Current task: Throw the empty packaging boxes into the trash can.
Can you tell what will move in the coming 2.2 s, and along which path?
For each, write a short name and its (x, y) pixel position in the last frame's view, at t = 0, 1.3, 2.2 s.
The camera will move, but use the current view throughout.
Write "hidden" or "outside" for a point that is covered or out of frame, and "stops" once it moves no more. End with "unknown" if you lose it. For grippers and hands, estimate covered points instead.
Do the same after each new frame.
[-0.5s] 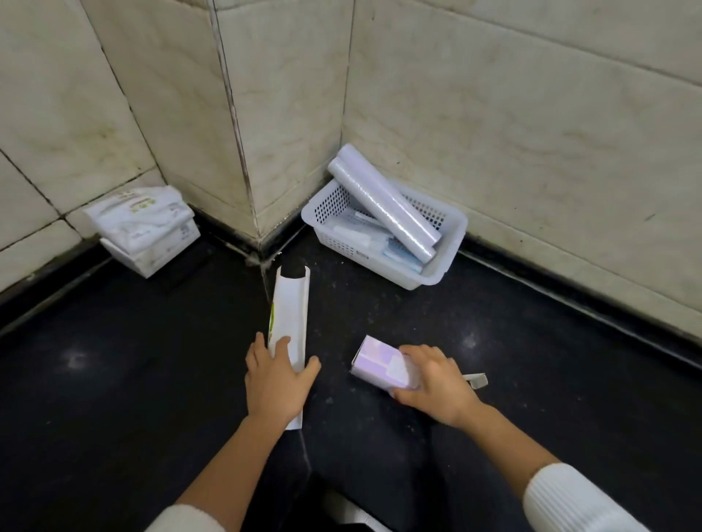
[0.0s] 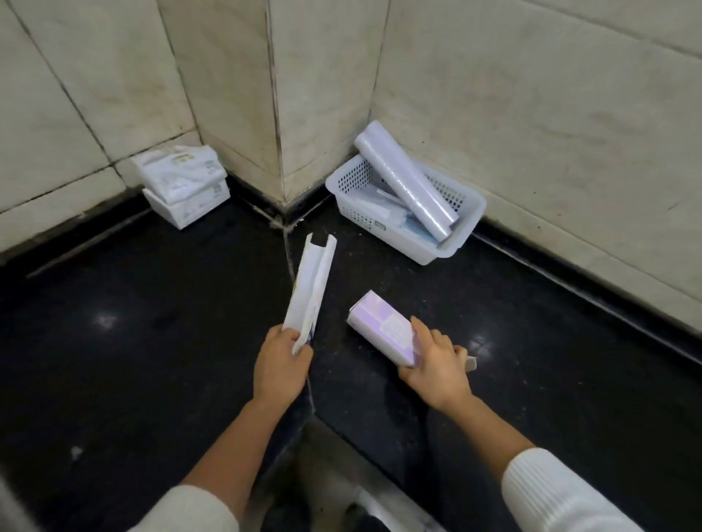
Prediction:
long white packaging box: (308, 298) hidden outside
purple and white packaging box: (387, 330) hidden outside

